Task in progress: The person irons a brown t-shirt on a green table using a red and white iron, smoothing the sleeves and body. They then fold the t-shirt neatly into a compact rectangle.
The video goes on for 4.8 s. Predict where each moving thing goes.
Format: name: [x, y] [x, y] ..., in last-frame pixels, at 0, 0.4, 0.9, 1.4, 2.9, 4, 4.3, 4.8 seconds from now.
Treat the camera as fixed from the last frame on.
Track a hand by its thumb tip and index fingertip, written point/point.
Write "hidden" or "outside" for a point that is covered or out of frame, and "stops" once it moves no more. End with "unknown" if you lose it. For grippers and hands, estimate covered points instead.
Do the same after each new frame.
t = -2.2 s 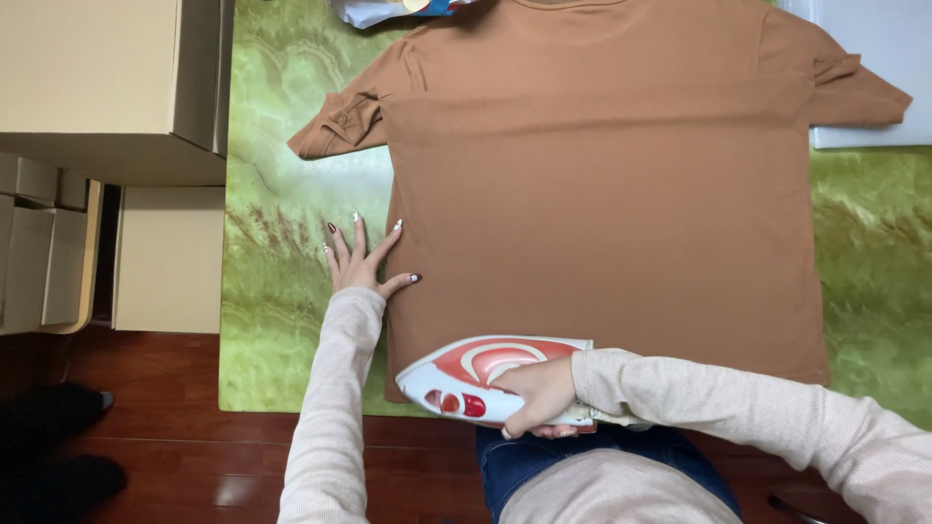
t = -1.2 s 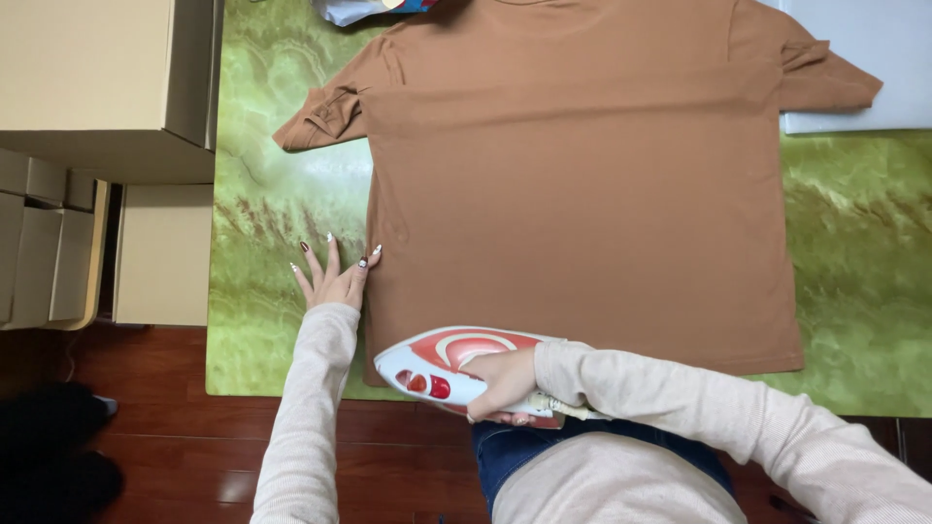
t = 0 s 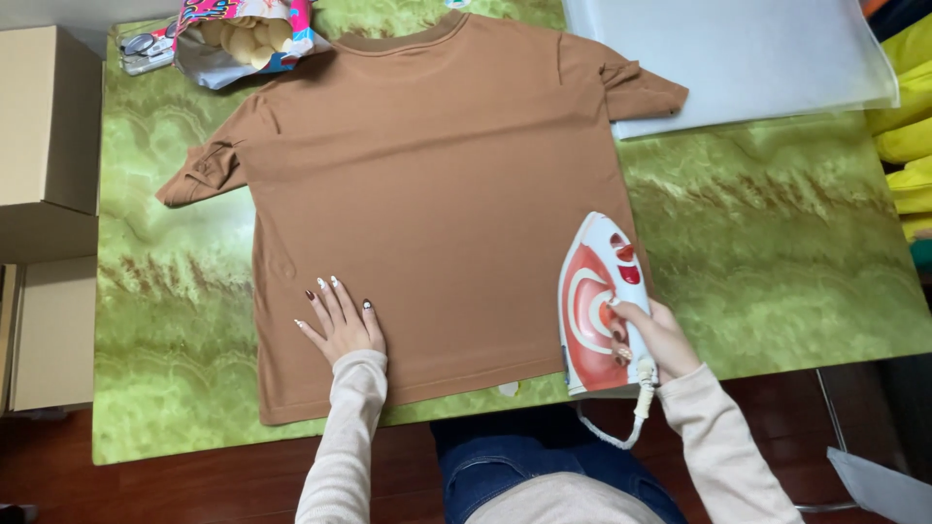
red and white iron: [603, 309] [591, 304] [374, 300] [458, 249] [361, 228] [575, 194] [487, 219] [313, 241]
left hand: [368, 305]/[337, 280] [368, 304]/[337, 279] [318, 274]/[292, 239] [360, 254]/[345, 225] [312, 208]/[324, 180] [347, 206]/[334, 176] [278, 220]/[261, 190] [226, 266]/[204, 242]
right hand: [612, 304]/[614, 314] [588, 303]/[591, 308] [354, 319]/[359, 317] [450, 250]/[453, 258] [339, 236]/[350, 239] [594, 175]/[586, 184] [494, 212]/[494, 217] [289, 246]/[298, 245]

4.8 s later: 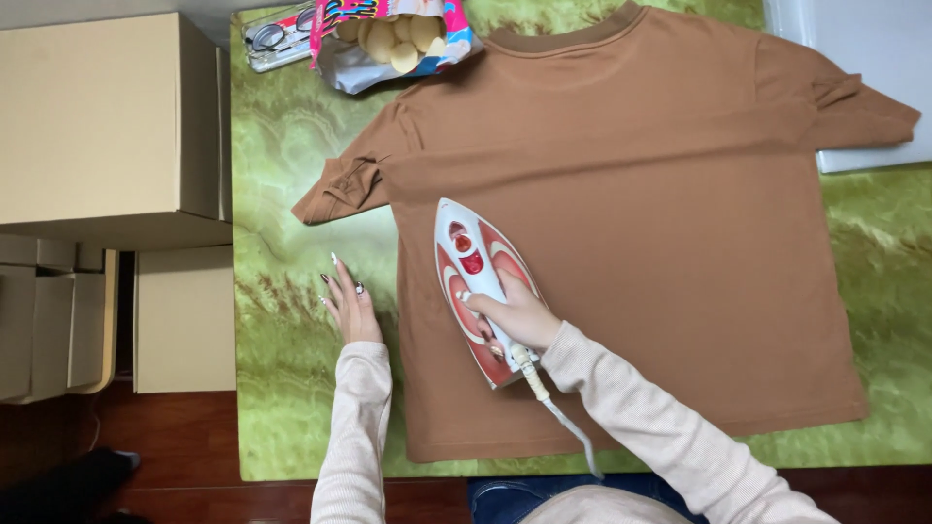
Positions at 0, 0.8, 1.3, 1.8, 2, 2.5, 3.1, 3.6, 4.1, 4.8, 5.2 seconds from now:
red and white iron: [488, 294] [496, 406] [544, 500] [570, 362] [558, 402] [587, 495] [712, 423] [857, 397] [719, 395] [616, 327] [764, 307]
left hand: [360, 290]/[337, 261] [354, 350]/[339, 315] [362, 407]/[347, 366] [425, 409]/[417, 364] [410, 401]/[401, 358] [408, 397]/[408, 354] [579, 358]/[560, 326] [582, 358]/[561, 326] [520, 352]/[495, 318] [514, 283]/[500, 252] [529, 283]/[510, 251]
right hand: [465, 300]/[469, 295] [495, 418]/[496, 408] [555, 515]/[548, 501] [557, 346]/[557, 343] [539, 393]/[538, 386] [581, 506]/[579, 489] [685, 405]/[676, 397] [855, 379]/[844, 383] [697, 382]/[696, 378] [589, 318]/[589, 321] [759, 290]/[752, 299]

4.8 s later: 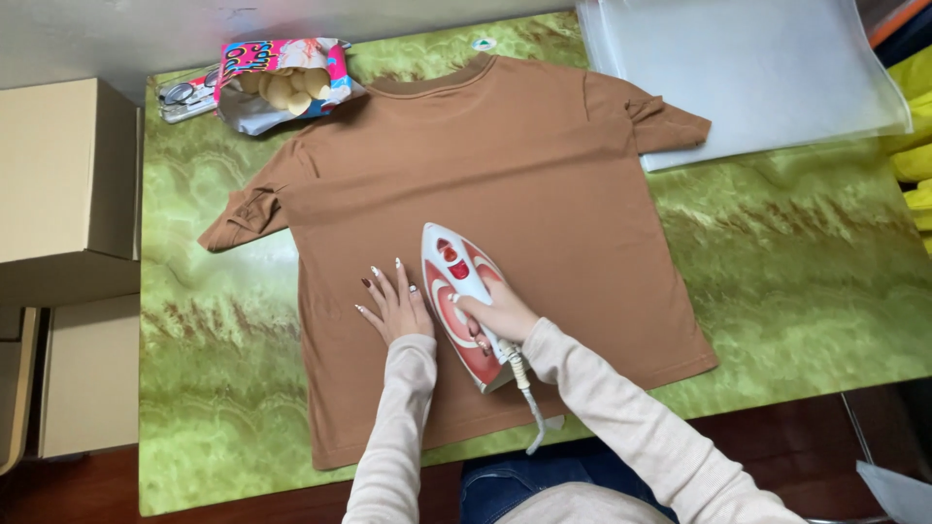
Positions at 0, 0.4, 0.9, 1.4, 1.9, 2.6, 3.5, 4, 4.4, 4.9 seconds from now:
red and white iron: [472, 303] [592, 280] [658, 279] [815, 236] [863, 181] [876, 218] [888, 261] [840, 258] stops
left hand: [413, 291]/[399, 265] [425, 289]/[406, 262] [426, 277]/[400, 254] [498, 218]/[463, 199] [650, 187]/[633, 154] [667, 221]/[646, 184] [711, 327]/[693, 278] [633, 369]/[634, 324] [461, 336]/[449, 299] [393, 307]/[371, 279]
right hand: [458, 303]/[463, 307] [596, 266]/[596, 276] [672, 278]/[673, 272] [839, 238]/[844, 238] [896, 188]/[906, 189] [876, 255]/[890, 246] [864, 288]/[882, 279] [808, 316]/[896, 313] [611, 281]/[608, 256] [609, 263]/[603, 234]

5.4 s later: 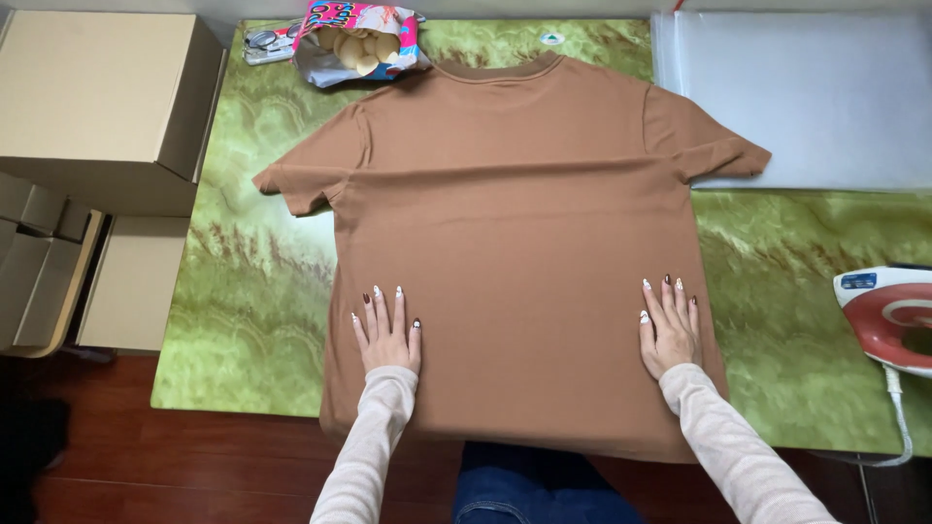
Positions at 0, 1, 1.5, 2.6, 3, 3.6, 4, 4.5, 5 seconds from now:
brown t-shirt: [513, 259] [507, 263] [519, 276] stops
left hand: [417, 324]/[400, 292] [401, 402]/[383, 368] [493, 316]/[477, 277] [415, 298]/[405, 259] [512, 273]/[503, 232] [430, 217]/[402, 183] [521, 251]/[521, 210] [406, 172]/[395, 140] [481, 176]/[475, 139]
right hand: [645, 318]/[645, 286] [643, 405]/[645, 370] [492, 315]/[482, 285] [610, 292]/[613, 261] [520, 256]/[509, 224] [552, 236]/[540, 212] [514, 221]/[499, 198] [595, 173]/[589, 145] [530, 185]/[520, 157]

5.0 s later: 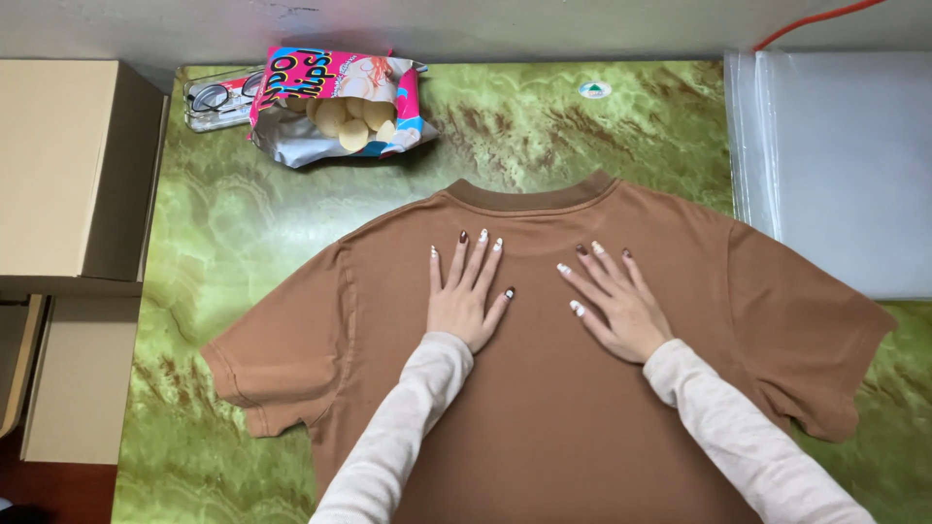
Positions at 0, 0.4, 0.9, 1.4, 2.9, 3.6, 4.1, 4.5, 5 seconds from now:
left hand: [510, 294]/[501, 245] [444, 246]/[442, 205] [336, 144]/[331, 148] [335, 141]/[328, 139] [388, 421]/[442, 402] [210, 378]/[193, 385] [260, 354]/[247, 372] [332, 366]/[331, 372] [353, 328]/[359, 301]
right hand: [576, 309]/[562, 273] [634, 246]/[644, 204] [634, 244]/[645, 203] [633, 245]/[644, 204] [635, 244]/[647, 204] [635, 240]/[646, 200] [634, 241]/[644, 200] [635, 240]/[645, 200] [638, 243]/[640, 212]

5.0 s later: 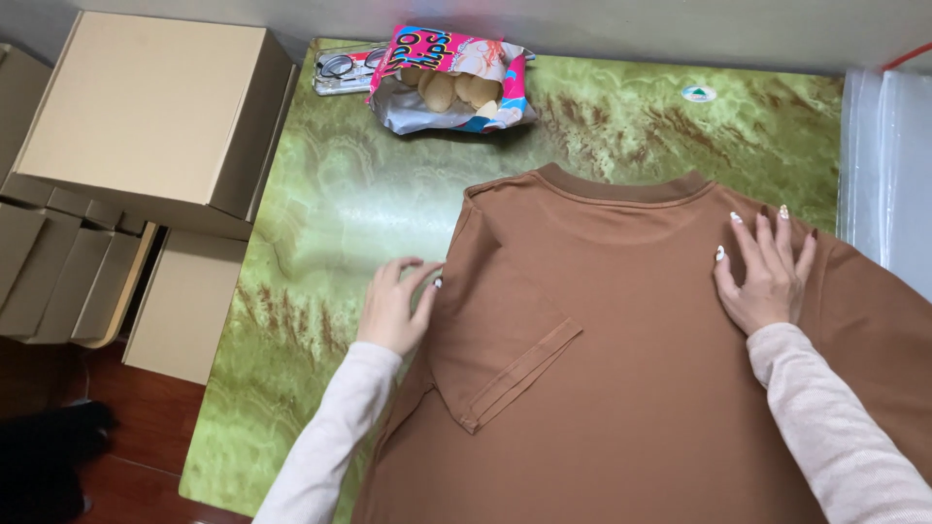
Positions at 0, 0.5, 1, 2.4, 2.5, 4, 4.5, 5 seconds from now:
brown t-shirt: [619, 357] [621, 352] [621, 352] [603, 376] [602, 378] [639, 392] [625, 392] [623, 382]
left hand: [433, 289]/[442, 266] [484, 229]/[477, 209] [460, 222]/[450, 213] [397, 364]/[388, 289] [417, 328]/[407, 267] [532, 409]/[550, 356] [521, 330]/[517, 284] [522, 331]/[520, 284]
right hand: [725, 254]/[733, 222] [558, 331]/[572, 312] [558, 304]/[568, 302] [503, 391]/[499, 418] [544, 361]/[553, 361] [577, 319]/[576, 327] outside outside

